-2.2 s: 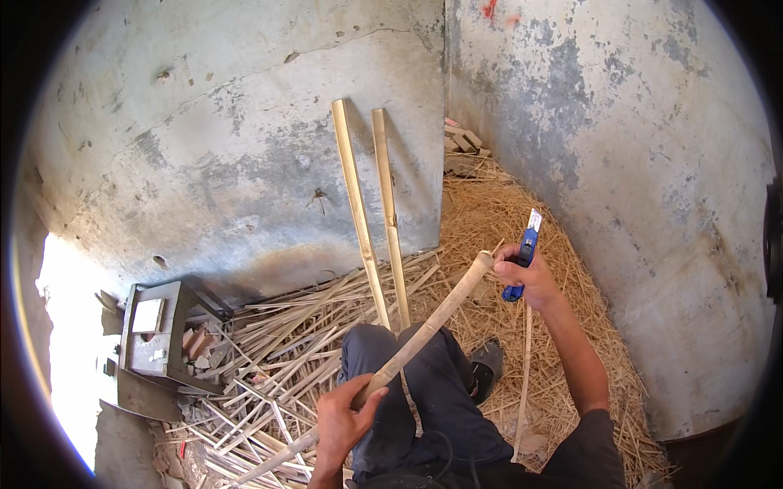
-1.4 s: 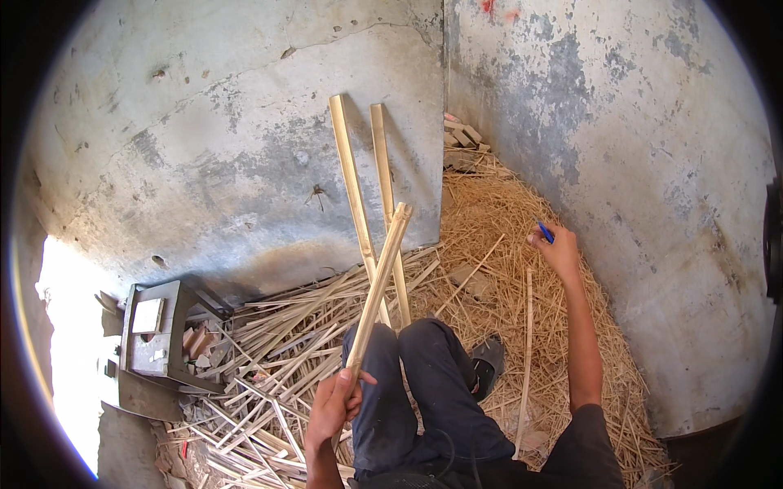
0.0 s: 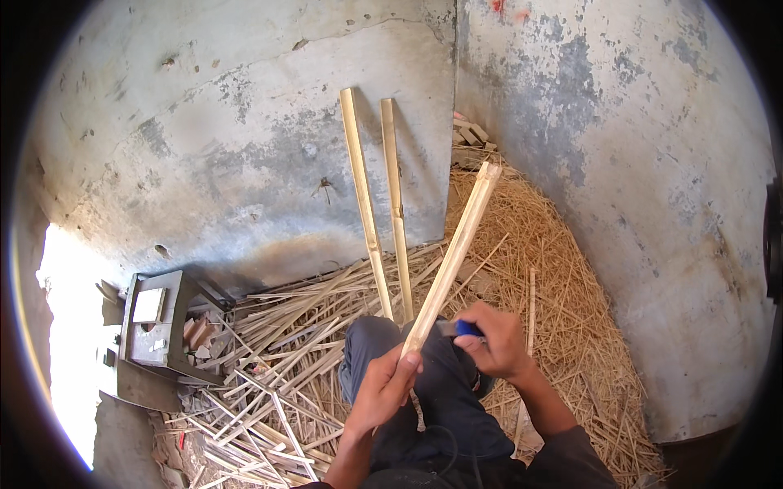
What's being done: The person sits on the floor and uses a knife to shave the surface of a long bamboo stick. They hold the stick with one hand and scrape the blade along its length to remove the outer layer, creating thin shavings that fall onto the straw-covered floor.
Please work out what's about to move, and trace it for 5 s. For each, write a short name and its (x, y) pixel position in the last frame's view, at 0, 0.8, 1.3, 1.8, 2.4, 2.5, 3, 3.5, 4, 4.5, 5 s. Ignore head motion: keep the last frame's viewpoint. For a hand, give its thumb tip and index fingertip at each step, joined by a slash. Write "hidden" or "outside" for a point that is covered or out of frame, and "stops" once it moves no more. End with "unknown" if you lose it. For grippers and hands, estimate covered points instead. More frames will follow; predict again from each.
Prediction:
long split bamboo stick: (427, 318) (434, 316) (434, 318) (433, 319) (425, 357) (419, 352) (430, 326) (428, 324) (430, 325) (413, 359) (428, 329)
blue utility knife: (465, 329) (446, 345) (446, 345) (450, 340) (551, 252) (538, 265) (440, 353) (439, 349) (440, 349) (506, 275) (449, 343)
left hand: (412, 353)/(420, 371) (442, 352)/(430, 348) (436, 346)/(426, 354) (429, 346)/(421, 356) (419, 383)/(406, 392) (416, 379)/(403, 388) (429, 357)/(415, 363) (428, 352)/(410, 364) (426, 355)/(408, 366) (408, 384)/(390, 395) (420, 361)/(414, 366)
right hand: (451, 339)/(458, 317) (438, 353)/(445, 333) (439, 352)/(446, 333) (441, 347)/(451, 329) (539, 248)/(544, 246) (523, 265)/(530, 256) (433, 362)/(440, 343) (432, 357)/(440, 339) (436, 351)/(447, 336) (498, 276)/(508, 266) (438, 350)/(449, 334)

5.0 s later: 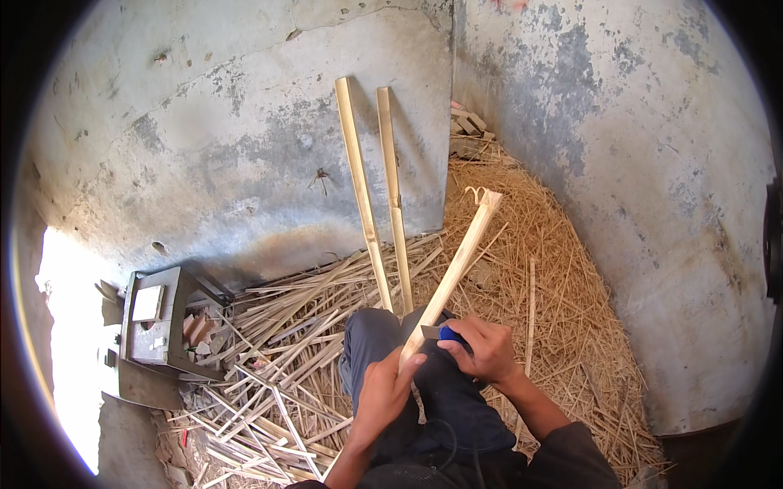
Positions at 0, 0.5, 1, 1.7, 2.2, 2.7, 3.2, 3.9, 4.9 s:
long split bamboo stick: (427, 322) (431, 315) (421, 336) (415, 352) (414, 353) (385, 356) (426, 316) (430, 312) (417, 326)
blue utility knife: (449, 335) (446, 335) (467, 305) (492, 266) (492, 267) (539, 243) (449, 331) (445, 331) (485, 305)
left hand: (420, 354)/(413, 359) (421, 347)/(414, 361) (419, 358)/(409, 372) (409, 378)/(397, 390) (410, 378)/(403, 396) (380, 382)/(377, 398) (423, 349)/(411, 355) (424, 342)/(412, 355) (409, 353)/(406, 365)
right hand: (438, 343)/(448, 326) (437, 343)/(447, 325) (457, 311)/(469, 298) (485, 269)/(493, 260) (483, 268)/(492, 259) (539, 242)/(533, 245) (437, 341)/(447, 322) (437, 336)/(449, 319) (473, 310)/(480, 297)

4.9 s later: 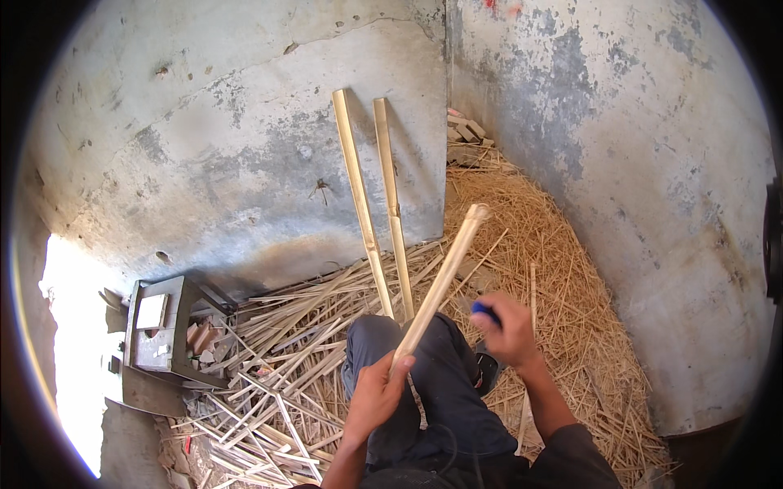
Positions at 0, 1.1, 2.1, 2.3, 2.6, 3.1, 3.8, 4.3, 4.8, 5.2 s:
long split bamboo stick: (416, 333) (434, 322) (417, 377) (405, 349) (431, 327) (433, 323) (427, 362) (428, 329) (427, 357) (419, 362)
blue utility knife: (482, 311) (441, 349) (583, 242) (536, 265) (453, 343) (444, 350) (509, 280) (439, 351) (499, 278) (489, 276)
left hand: (409, 359)/(406, 370) (426, 351)/(427, 362) (400, 406)/(392, 425) (394, 375)/(393, 397) (432, 355)/(430, 356) (436, 350)/(434, 351) (425, 382)/(417, 390) (430, 356)/(420, 357) (422, 379)/(414, 390) (415, 387)/(411, 394)
right hand: (471, 316)/(477, 302) (434, 355)/(444, 339) (574, 229)/(569, 233) (529, 266)/(526, 265) (442, 350)/(453, 332) (435, 356)/(445, 340) (497, 282)/(505, 275) (431, 359)/(441, 342) (488, 281)/(497, 273) (480, 280)/(490, 271)

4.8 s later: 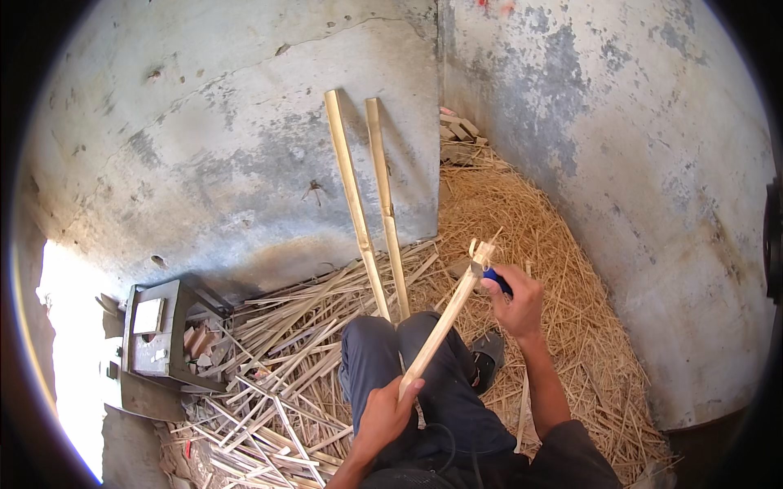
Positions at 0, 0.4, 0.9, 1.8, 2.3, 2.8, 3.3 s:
long split bamboo stick: (423, 357) (415, 362) (410, 365) (384, 373) (402, 359) stops
blue utility knife: (493, 276) (484, 274) (482, 274) (551, 246) (497, 275) (499, 275) (513, 270)
left hand: (419, 379)/(410, 390) (412, 387)/(407, 394) (407, 389)/(404, 397) (382, 396)/(378, 416) (399, 384)/(394, 387) stops
right hand: (482, 279)/(492, 271) (475, 278)/(485, 270) (472, 278)/(482, 270) (538, 238)/(537, 236) (478, 274)/(480, 256) (478, 276)/(481, 269) (486, 270)/(485, 267)

